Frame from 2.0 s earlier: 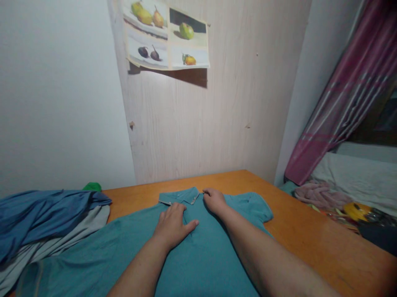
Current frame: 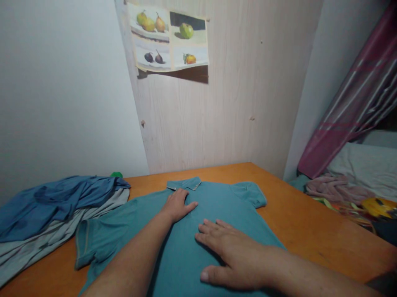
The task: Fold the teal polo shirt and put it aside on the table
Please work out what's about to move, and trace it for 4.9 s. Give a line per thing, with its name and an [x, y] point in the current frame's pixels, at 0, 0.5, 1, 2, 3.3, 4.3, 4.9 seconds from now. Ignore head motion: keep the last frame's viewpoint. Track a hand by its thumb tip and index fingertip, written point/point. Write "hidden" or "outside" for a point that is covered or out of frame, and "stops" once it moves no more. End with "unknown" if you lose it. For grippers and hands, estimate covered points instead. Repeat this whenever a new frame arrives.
teal polo shirt: [192, 243] [189, 235] [188, 232] [190, 236] [188, 228] stops
left hand: [196, 204]/[190, 196] [191, 197]/[190, 197] [184, 207]/[188, 211] [189, 214]/[194, 210] [189, 204]/[191, 204] [191, 203]/[190, 204] [192, 201]/[185, 197]
right hand: [206, 291]/[194, 241] [202, 240]/[195, 251] [196, 205]/[196, 205] [203, 210]/[201, 213] [198, 203]/[196, 201] [198, 206]/[196, 206] [198, 208]/[193, 204]

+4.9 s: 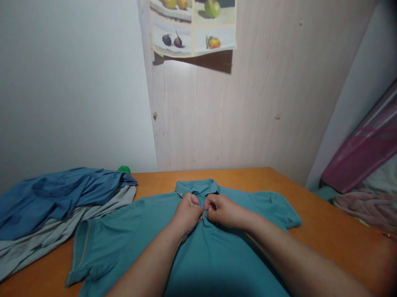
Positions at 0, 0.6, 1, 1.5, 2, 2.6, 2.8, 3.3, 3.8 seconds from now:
left hand: [205, 208]/[198, 203] [206, 210]/[198, 202] [203, 209]/[197, 200] [202, 210]/[195, 201] [202, 208]/[195, 200] [197, 211]/[200, 202] [192, 208]/[199, 204] [196, 208]/[200, 208] [198, 206]/[197, 205]
right hand: [212, 217]/[207, 212] [210, 217]/[207, 213] [208, 214]/[207, 214] [206, 214]/[206, 214] [205, 213]/[206, 213] [209, 209]/[208, 211] [210, 204]/[205, 201] [206, 204]/[202, 198] [206, 205]/[202, 200]

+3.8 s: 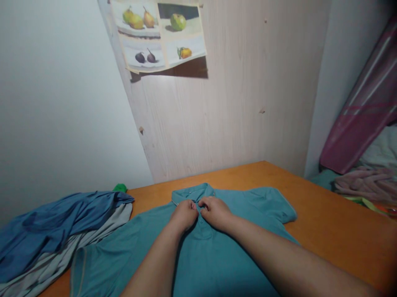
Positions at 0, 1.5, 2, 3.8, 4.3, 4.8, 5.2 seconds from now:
teal polo shirt: [202, 249] [202, 245] [201, 245] [202, 244] [201, 243] stops
left hand: [196, 213]/[194, 212] [195, 211]/[197, 209] [194, 211]/[196, 212] [200, 203]/[193, 200] [202, 203]/[194, 198] [199, 203]/[191, 197] [198, 203]/[191, 197]

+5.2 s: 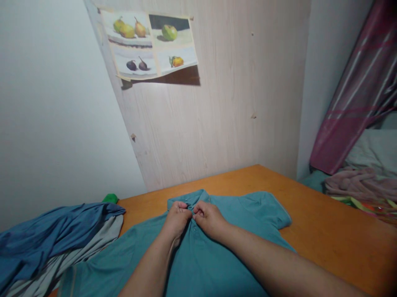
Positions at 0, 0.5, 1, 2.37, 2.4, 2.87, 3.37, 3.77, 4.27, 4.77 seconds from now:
left hand: [193, 213]/[186, 206] [195, 213]/[187, 206] [180, 208]/[180, 206] [184, 214]/[187, 208] [183, 214]/[187, 209] [187, 215]/[189, 208] unknown
right hand: [197, 218]/[195, 215] [198, 212]/[197, 214] [206, 209]/[203, 206] [193, 219]/[191, 209] [193, 219]/[191, 209] [199, 206]/[195, 200] [198, 208]/[194, 206] [197, 207]/[193, 206] [195, 204]/[193, 205] [196, 204]/[194, 204]

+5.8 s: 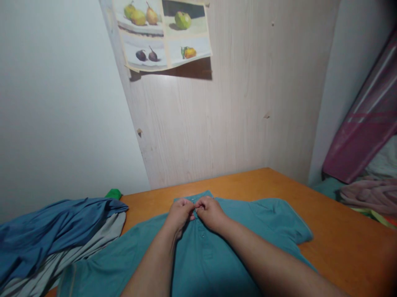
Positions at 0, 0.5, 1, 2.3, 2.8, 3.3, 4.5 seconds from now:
left hand: [196, 206]/[192, 208] [193, 205]/[186, 202] [194, 207]/[188, 201] [195, 206]/[187, 208] [196, 208]/[189, 200] [196, 209]/[193, 200] [194, 210]/[199, 208]

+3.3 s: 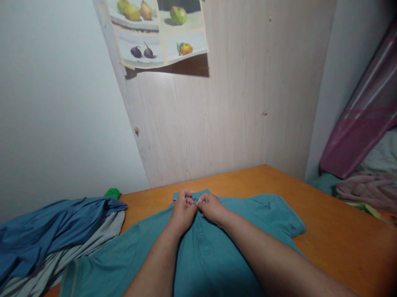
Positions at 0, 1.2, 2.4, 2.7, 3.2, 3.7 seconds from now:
teal polo shirt: [198, 252] [200, 255] [204, 257] [205, 257] [206, 258] [203, 253]
left hand: [194, 206]/[192, 197] [192, 207]/[198, 205] [193, 209]/[197, 211] stops

